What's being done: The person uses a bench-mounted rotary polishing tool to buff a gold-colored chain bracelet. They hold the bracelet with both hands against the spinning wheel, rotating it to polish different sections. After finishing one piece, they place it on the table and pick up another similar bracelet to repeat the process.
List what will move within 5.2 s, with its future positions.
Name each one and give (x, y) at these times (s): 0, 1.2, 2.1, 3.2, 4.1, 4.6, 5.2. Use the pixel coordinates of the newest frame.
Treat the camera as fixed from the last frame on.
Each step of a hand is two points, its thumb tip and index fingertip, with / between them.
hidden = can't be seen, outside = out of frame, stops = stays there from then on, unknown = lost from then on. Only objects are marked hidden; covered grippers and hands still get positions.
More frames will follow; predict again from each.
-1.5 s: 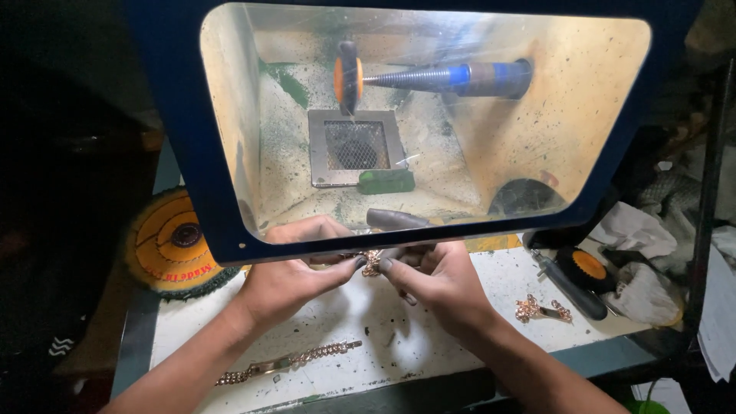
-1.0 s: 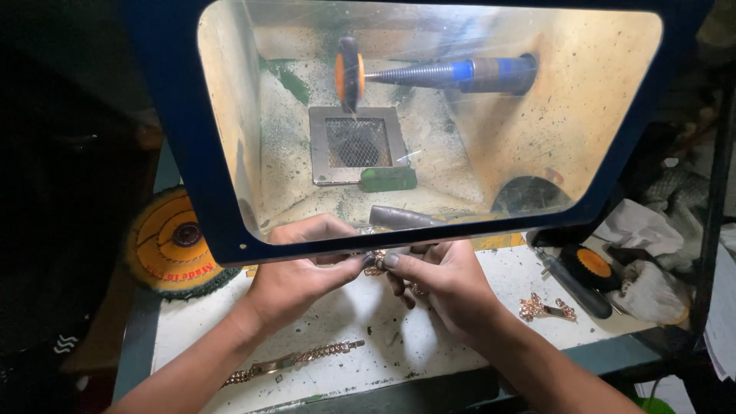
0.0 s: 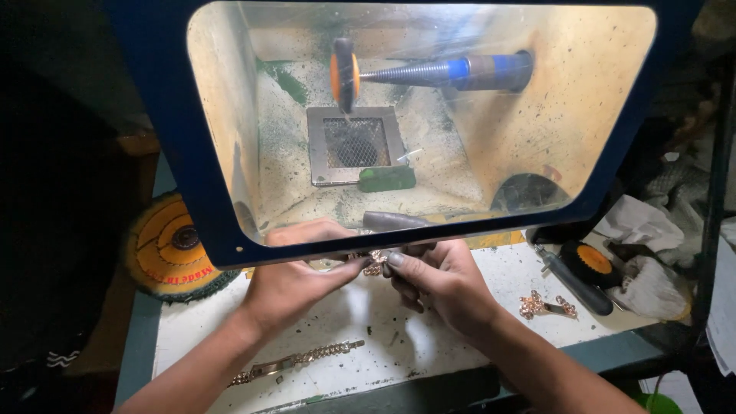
gold chain bracelet with plate: (377, 263) (375, 267) (392, 311) (395, 308) (393, 305) stops
left hand: (368, 258)/(366, 249) (353, 278)/(352, 261) (322, 310)/(324, 305) (319, 309)/(319, 310) (318, 311)/(316, 311) (316, 307)/(318, 310) (320, 313)/(317, 312)
right hand: (391, 260)/(385, 268) (393, 255)/(397, 283) (410, 313)/(458, 329) (449, 317)/(450, 268) (454, 303)/(449, 263) (455, 304)/(457, 262) (453, 238)/(414, 183)

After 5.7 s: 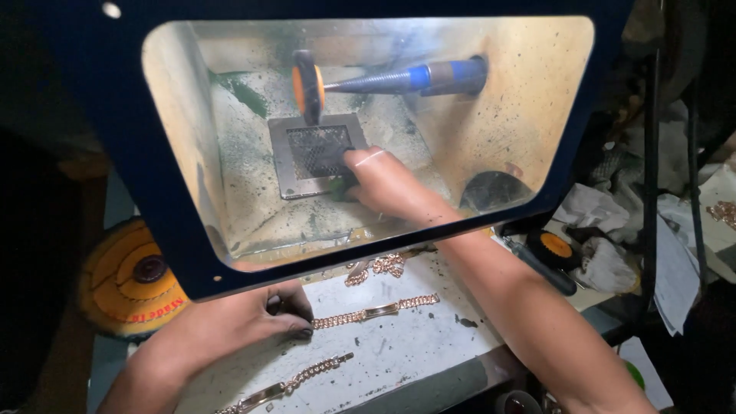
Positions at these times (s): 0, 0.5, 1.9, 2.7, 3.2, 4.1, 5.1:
gold chain bracelet with plate: (379, 310) (382, 312) (385, 309) (382, 310) (380, 310) (333, 172) (320, 137)
green polishing compound bar: (343, 187) (323, 157) (328, 157) (348, 186) (373, 183) hidden hidden
left hand: (309, 325)/(306, 328) (311, 327)/(311, 328) (318, 324)/(315, 319) (310, 321)/(313, 324) (306, 323)/(307, 318) (306, 156)/(304, 146) (288, 110)/(277, 94)
right hand: (352, 194)/(354, 178) (309, 157)/(334, 101) (317, 141)/(351, 95) (366, 184)/(338, 148) (353, 329)/(344, 297) (332, 173)/(325, 188) (316, 139)/(314, 146)

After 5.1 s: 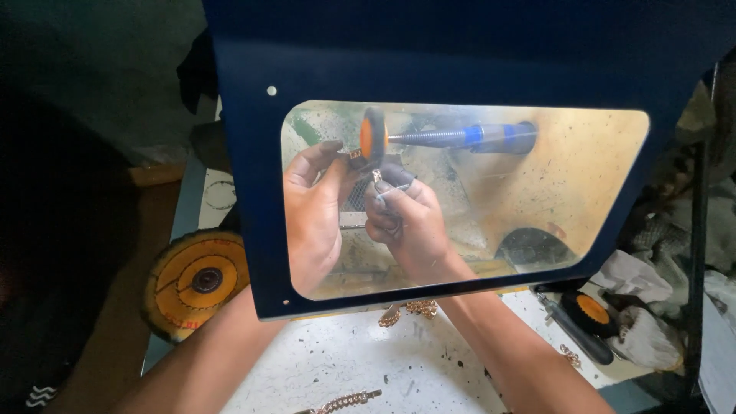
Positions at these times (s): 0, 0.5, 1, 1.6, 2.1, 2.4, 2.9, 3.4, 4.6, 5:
gold chain bracelet with plate: (377, 179) (370, 173) (389, 191) (381, 176) (370, 174) (371, 173) (370, 172) (380, 192) (387, 190) (392, 195)
left hand: (351, 153)/(343, 138) (338, 153)/(330, 143) (362, 162)/(351, 152) (351, 155)/(339, 150) (332, 152)/(322, 144) (332, 155)/(322, 147) (330, 157)/(322, 150) (339, 162)/(333, 151) (357, 157)/(349, 144) (366, 160)/(360, 148)
right hand: (374, 182)/(372, 188) (366, 174)/(369, 183) (386, 191)/(407, 215) (377, 187)/(392, 206) (367, 180)/(378, 188) (368, 178)/(375, 185) (369, 173)/(378, 188) (381, 193)/(390, 211) (392, 200)/(366, 182) (396, 211)/(370, 178)

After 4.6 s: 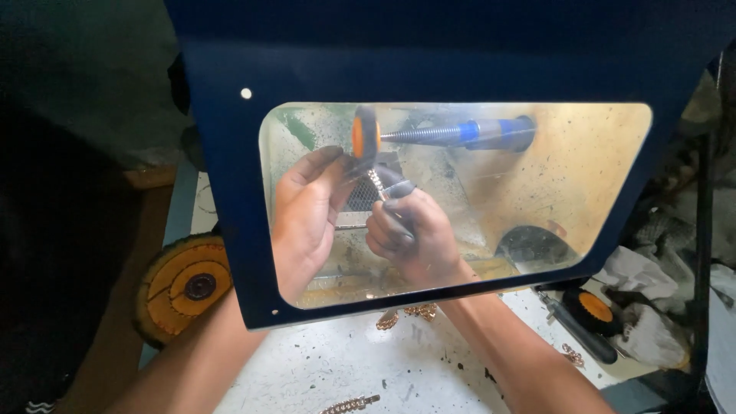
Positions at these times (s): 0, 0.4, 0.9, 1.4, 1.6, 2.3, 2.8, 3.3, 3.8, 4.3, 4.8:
gold chain bracelet with plate: (381, 191) (386, 197) (387, 209) (388, 199) (379, 191) (358, 177) (362, 176) (386, 193) (379, 190) (370, 182) (367, 177)
left hand: (350, 158)/(341, 145) (358, 160)/(353, 149) (352, 163)/(340, 152) (353, 164)/(344, 156) (343, 157)/(335, 154) (325, 169)/(321, 162) (334, 153)/(324, 151) (351, 167)/(344, 154) (344, 161)/(336, 147) (330, 168)/(323, 149) (327, 174)/(321, 148)
right hand: (385, 202)/(358, 183) (390, 213)/(362, 180) (399, 225)/(370, 204) (396, 208)/(400, 220) (384, 199)/(380, 205) (351, 182)/(365, 206) (357, 189)/(381, 207) (387, 204)/(375, 203) (380, 196)/(385, 210) (366, 186)/(383, 207) (363, 178)/(381, 202)

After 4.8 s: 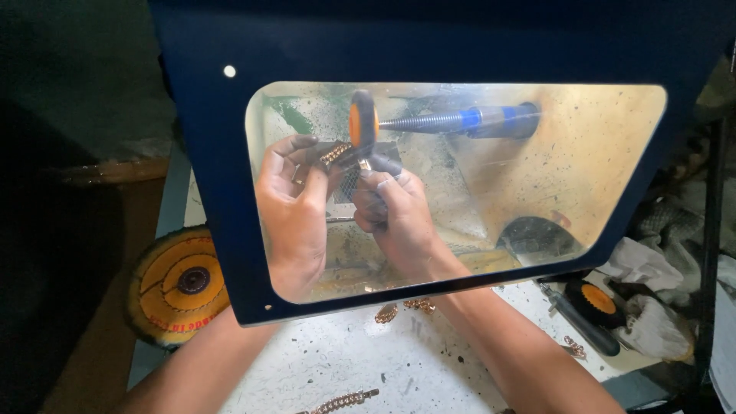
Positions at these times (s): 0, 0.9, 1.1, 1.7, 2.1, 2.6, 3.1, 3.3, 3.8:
gold chain bracelet with plate: (365, 166) (405, 198) (404, 203) (391, 192) (373, 168) (367, 164) (385, 166) (402, 161) (398, 185)
left hand: (323, 163)/(316, 135) (348, 186)/(348, 157) (349, 176)/(347, 153) (360, 153)/(349, 142) (339, 152)/(329, 138) (330, 156)/(322, 136) (328, 180)/(329, 150) (347, 192)/(341, 167) (378, 220)/(378, 202)
right hand: (360, 167)/(379, 192) (410, 206)/(423, 217) (411, 210)/(404, 216) (397, 200)/(363, 171) (368, 172)/(375, 194) (360, 163)/(377, 188) (376, 162)/(387, 183) (411, 162)/(412, 171) (398, 160)/(405, 160)

